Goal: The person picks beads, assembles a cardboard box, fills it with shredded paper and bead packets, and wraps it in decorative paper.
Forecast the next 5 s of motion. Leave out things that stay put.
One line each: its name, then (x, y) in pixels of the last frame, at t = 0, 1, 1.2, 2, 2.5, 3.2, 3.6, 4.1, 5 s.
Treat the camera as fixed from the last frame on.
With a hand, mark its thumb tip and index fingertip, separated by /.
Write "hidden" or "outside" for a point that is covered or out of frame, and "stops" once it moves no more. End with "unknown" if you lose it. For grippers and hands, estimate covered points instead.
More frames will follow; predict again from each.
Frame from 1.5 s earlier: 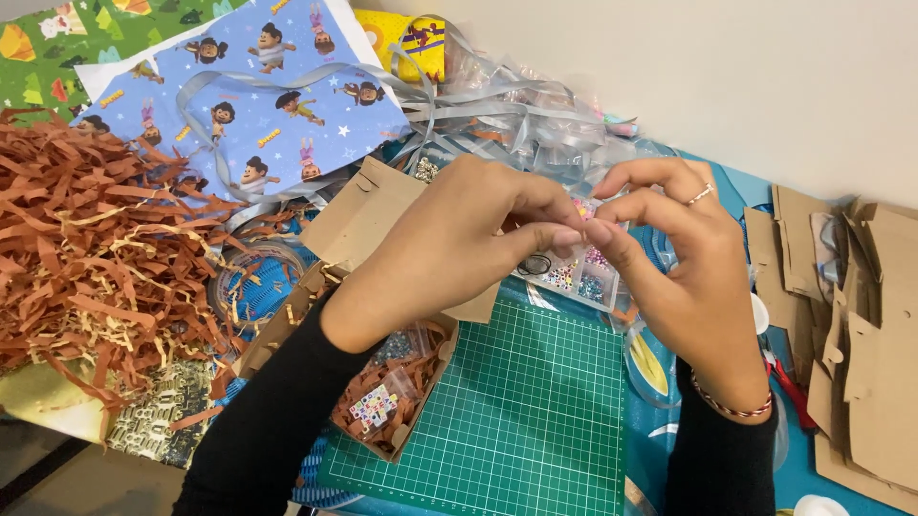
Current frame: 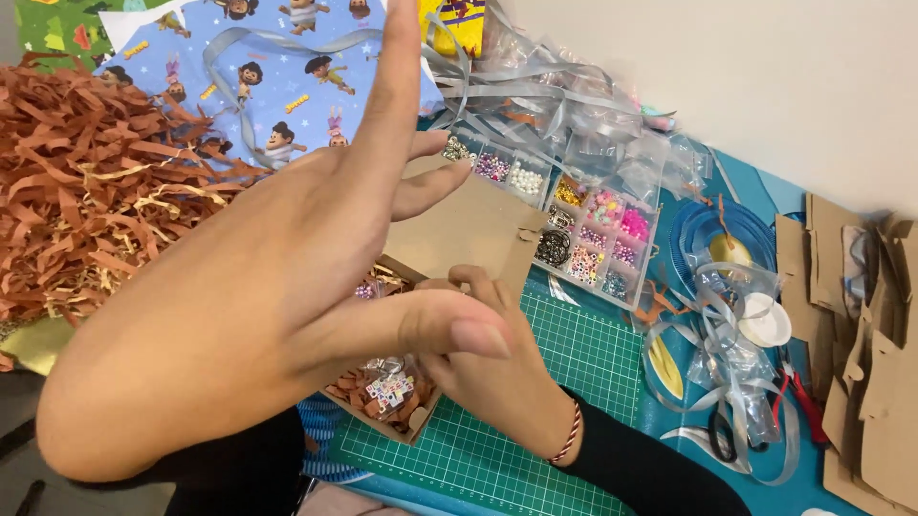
brown cardboard box: (409, 322) (478, 283) (501, 286) (499, 276) (504, 266) (522, 306) (524, 308) (523, 310) (520, 303)
left hand: (508, 334)/(424, 7) (413, 218)/(447, 140) (475, 193)/(489, 169) (677, 241)/(622, 240) (647, 203)/(631, 210) (642, 206)/(634, 211) (653, 210)/(643, 221) (648, 220)/(636, 231) (653, 220)/(634, 216)
right hand: (423, 345)/(416, 300) (579, 249)/(582, 240) (635, 239)/(645, 260) (662, 239)/(660, 249) (654, 223)/(647, 228) (662, 205)/(661, 214) (667, 213)/(671, 231) (667, 221)/(665, 233) (660, 221)/(646, 220)

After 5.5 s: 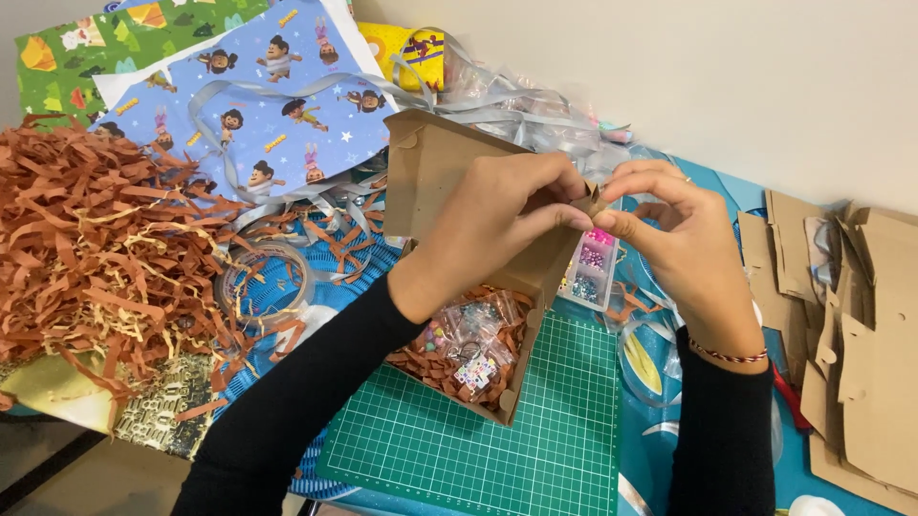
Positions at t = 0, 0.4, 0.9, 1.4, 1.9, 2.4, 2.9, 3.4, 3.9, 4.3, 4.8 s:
brown cardboard box: (473, 294) (473, 293) (462, 291) (480, 284) (496, 292) (513, 304) stops
left hand: (592, 214)/(572, 211) (575, 231)/(567, 208) (544, 254)/(562, 231) (389, 250)/(368, 192) (442, 209)/(438, 209) (488, 219)/(474, 225) (496, 211)/(496, 220) (503, 224)/(488, 234) (487, 228)/(466, 242) (499, 237)/(488, 266) (500, 226)/(476, 214)
right hand: (593, 215)/(598, 206) (582, 212)/(592, 211) (561, 223)/(585, 217) (635, 223)/(636, 222) (564, 253)/(564, 264) (541, 242)/(541, 293) (530, 229)/(537, 263) (520, 240)/(528, 265) (511, 249)/(521, 271) (514, 246)/(516, 261) (513, 235)/(502, 262)

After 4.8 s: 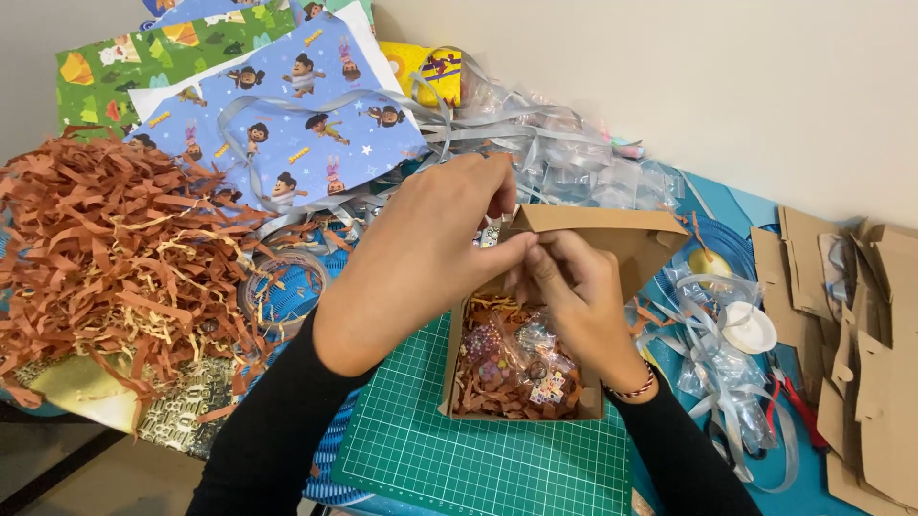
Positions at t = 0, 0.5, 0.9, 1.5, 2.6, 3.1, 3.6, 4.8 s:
brown cardboard box: (534, 315) (534, 316) (537, 314) (539, 315) (524, 342) stops
left hand: (516, 237)/(493, 226) (535, 247)/(528, 200) (500, 230)/(484, 240) (475, 233)/(478, 228) (428, 360)/(471, 349) (438, 345)/(470, 355) (438, 364)/(470, 356) (454, 386)/(473, 361)
right hand: (528, 247)/(516, 273) (531, 242)/(523, 276) (533, 246)/(514, 248) (627, 322)/(654, 261) (578, 426)/(584, 367) (584, 418)/(583, 372) (584, 403)/(583, 372) (563, 425)/(579, 380)

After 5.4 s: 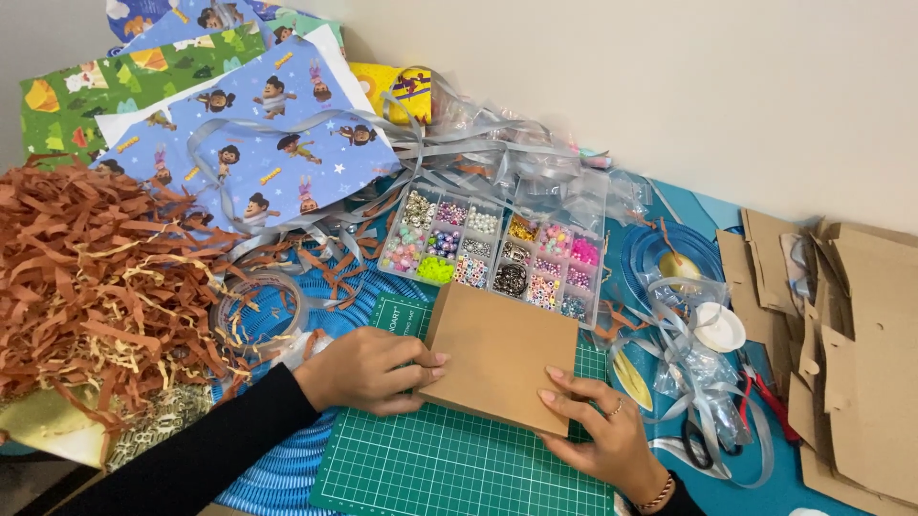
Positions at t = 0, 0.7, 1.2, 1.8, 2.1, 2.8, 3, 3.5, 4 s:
brown cardboard box: (502, 358) (500, 356) (503, 360) (506, 382) (499, 374) stops
silver ribbon strip: (217, 123) (217, 123) (217, 123) (217, 123) (217, 123) (217, 123) (217, 123) (309, 169) (381, 197)
left hand: (431, 391)/(434, 375) (433, 376)/(447, 283) (435, 382)/(451, 292) (403, 333)/(364, 363) (427, 353)/(394, 375) (390, 261)/(378, 261) (377, 216)/(344, 178) (308, 152)/(298, 187) (361, 216)/(358, 231)
right hand: (540, 428)/(549, 393) (568, 424)/(582, 319) (583, 423)/(584, 329) (634, 416)/(615, 416) (558, 485)/(565, 399) (539, 450)/(556, 389) (537, 444)/(559, 383) (535, 446)/(550, 390) (537, 446)/(553, 390)

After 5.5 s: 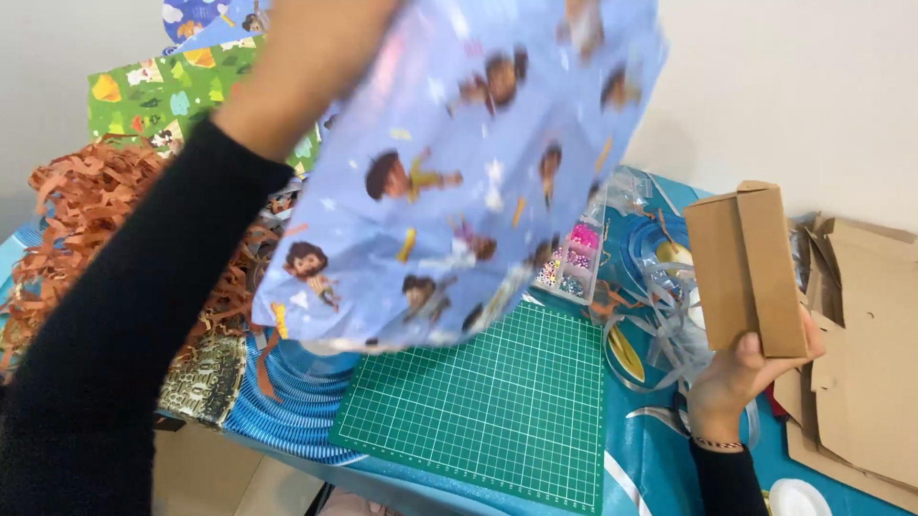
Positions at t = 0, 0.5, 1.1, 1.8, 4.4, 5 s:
brown cardboard box: (746, 272) (678, 268) (780, 279) (774, 272) hidden hidden
blue cartoon wrapping paper sheet: (459, 179) (539, 384) (560, 401) (533, 403) (537, 285) (508, 310)
left hand: (459, 4)/(420, 25) outside/(526, 464) (465, 503)/(451, 493) outside/(428, 510) (431, 285)/(423, 253) (423, 273)/(414, 278)
right hand: (752, 335)/(798, 320) (692, 330)/(745, 299) (793, 346)/(849, 332) (784, 339)/(842, 317) unknown

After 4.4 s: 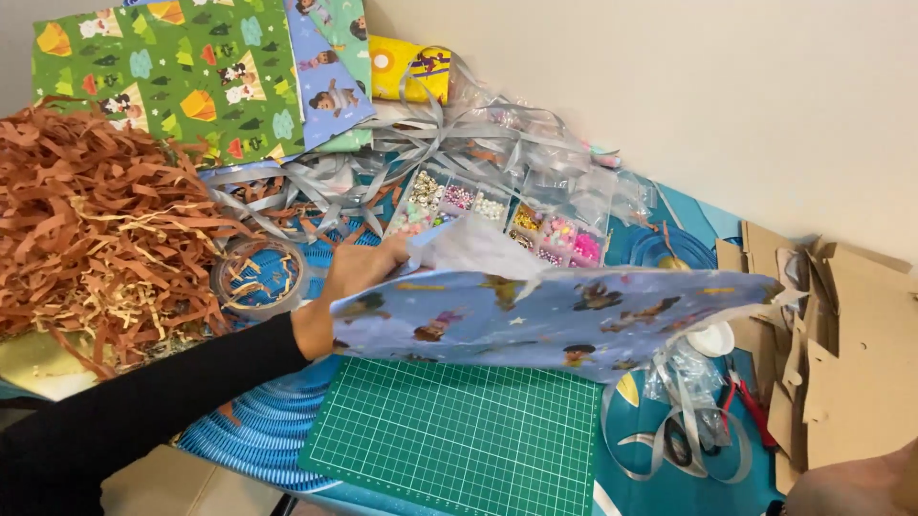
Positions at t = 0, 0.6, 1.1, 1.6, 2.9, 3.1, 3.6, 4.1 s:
brown cardboard box: hidden hidden (550, 494) (505, 478) stops
blue cartoon wrapping paper sheet: (545, 308) (515, 339) (509, 344) (509, 346) (555, 324) (561, 318) (583, 358) (561, 315)
left hand: (429, 302)/(422, 265) (424, 293)/(412, 296) (421, 302)/(412, 293) (430, 307)/(415, 297) (442, 233)/(412, 237) (487, 211)/(463, 141) (631, 338)/(601, 335) (597, 307)/(594, 330)

